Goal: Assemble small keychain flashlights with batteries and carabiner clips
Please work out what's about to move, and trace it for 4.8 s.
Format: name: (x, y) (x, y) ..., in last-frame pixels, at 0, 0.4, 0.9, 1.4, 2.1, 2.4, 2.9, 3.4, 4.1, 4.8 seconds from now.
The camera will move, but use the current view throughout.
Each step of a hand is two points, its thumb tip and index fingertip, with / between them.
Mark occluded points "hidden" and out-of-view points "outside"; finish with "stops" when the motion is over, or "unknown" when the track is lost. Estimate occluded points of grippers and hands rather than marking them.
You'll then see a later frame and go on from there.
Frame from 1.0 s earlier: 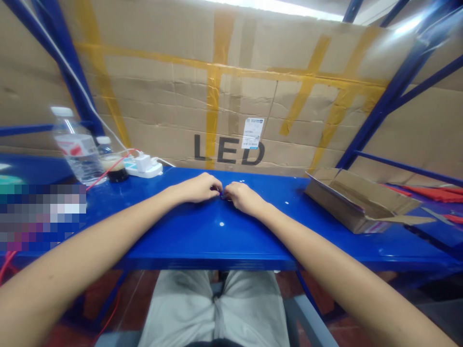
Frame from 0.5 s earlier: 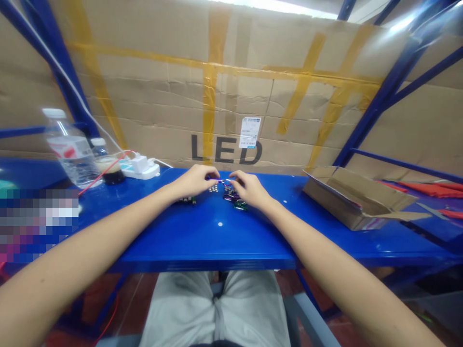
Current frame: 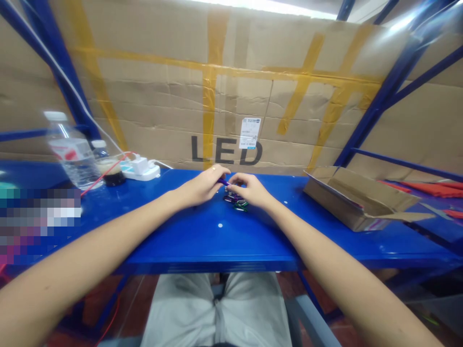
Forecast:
left hand: (222, 183)/(230, 177) (224, 182)/(225, 176) (208, 157)/(224, 168) (209, 158)/(224, 171) stops
right hand: (227, 186)/(229, 186) (229, 187)/(228, 183) (228, 188)/(223, 185) (225, 190)/(224, 190) (224, 191)/(222, 191) (224, 192)/(221, 189) (224, 192)/(221, 190) (224, 192)/(222, 190) (225, 192)/(221, 187) (226, 189)/(218, 184)

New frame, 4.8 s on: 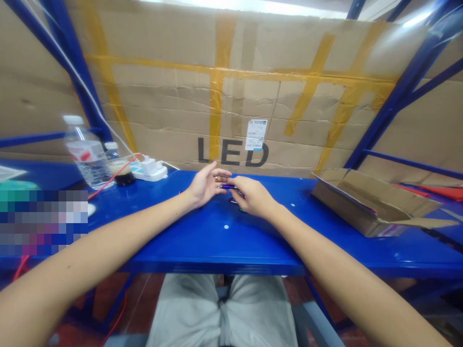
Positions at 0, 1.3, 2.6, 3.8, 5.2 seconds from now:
left hand: (217, 161)/(230, 174) (219, 160)/(229, 173) (221, 182)/(222, 182) (202, 205)/(209, 193) (209, 186)/(219, 185)
right hand: (232, 191)/(224, 185) (233, 188)/(225, 181) (237, 186)/(235, 185) (240, 178)/(237, 181) (228, 177)/(232, 171)

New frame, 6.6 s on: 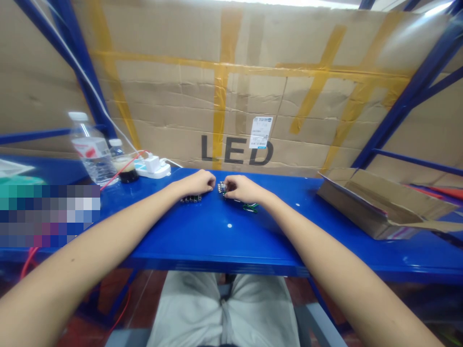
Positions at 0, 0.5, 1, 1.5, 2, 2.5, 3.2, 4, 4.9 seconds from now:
green keychain flashlight: (225, 189) (230, 175) (230, 174) (231, 174) (228, 192) (232, 188) (233, 188) (232, 180) (232, 181)
left hand: (208, 188)/(212, 190) (225, 174)/(230, 170) (227, 176)/(232, 172) (221, 174)/(228, 171) (215, 189)/(217, 191) (218, 199)/(222, 201) (221, 199)/(224, 202) (230, 184)/(232, 182) (217, 184)/(219, 187)
right hand: (228, 195)/(226, 191) (233, 182)/(230, 177) (233, 181)/(230, 176) (235, 179)/(231, 174) (237, 190)/(228, 193) (241, 187)/(230, 189) (242, 189)/(233, 189) (234, 187)/(232, 182) (234, 186)/(232, 180)

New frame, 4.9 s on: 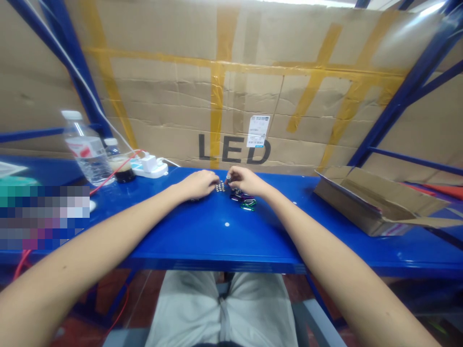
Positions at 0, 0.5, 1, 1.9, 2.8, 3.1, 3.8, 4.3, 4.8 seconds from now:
green keychain flashlight: (229, 180) (229, 184) (229, 190) stops
left hand: (215, 184)/(217, 186) (212, 183)/(220, 185) (202, 185)/(205, 185) (210, 178)/(214, 178) (225, 187)/(231, 189) (224, 188)/(230, 189) (209, 184)/(223, 184) (201, 185)/(203, 185) (201, 184)/(202, 185)
right hand: (232, 185)/(229, 179) (230, 189)/(228, 182) (230, 195)/(224, 193) stops

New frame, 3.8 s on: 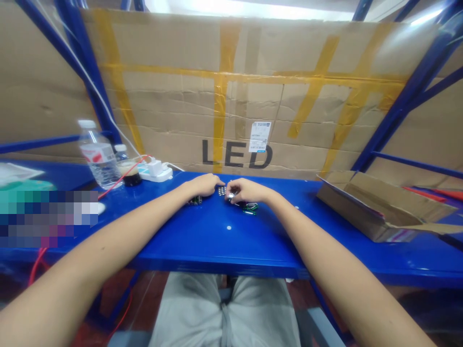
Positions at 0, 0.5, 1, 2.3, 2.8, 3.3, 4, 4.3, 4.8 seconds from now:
green keychain flashlight: (231, 194) (232, 194) (231, 194) (231, 193) (223, 179) (225, 175) stops
left hand: (212, 188)/(225, 188) (204, 188)/(206, 189) (204, 188)/(205, 189) (230, 197)/(230, 195) (226, 171)/(228, 170) (229, 177)/(232, 176) (231, 183)/(231, 182) (232, 182)/(231, 181) (228, 176)/(228, 184)
right hand: (233, 203)/(228, 198) (233, 203)/(227, 198) (232, 202)/(227, 197) (231, 202)/(226, 196) (248, 185)/(244, 183) (250, 188)/(246, 189) (249, 191)/(246, 192) (235, 179)/(237, 178) (232, 179)/(233, 181)

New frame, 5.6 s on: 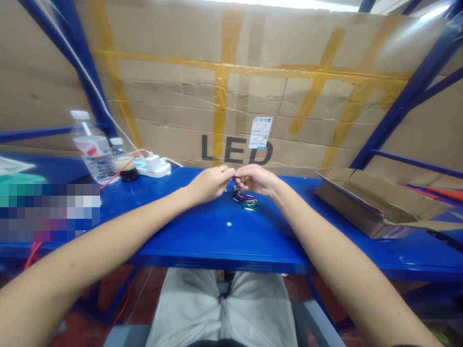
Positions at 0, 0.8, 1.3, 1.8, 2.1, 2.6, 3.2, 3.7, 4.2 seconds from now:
left hand: (230, 179)/(231, 182) (230, 173)/(231, 172) (228, 174)/(231, 177) (231, 174)/(233, 175) (231, 174)/(233, 174) (229, 174)/(230, 175) (231, 174)/(232, 175) (234, 178)/(235, 179) (233, 179)/(232, 181)

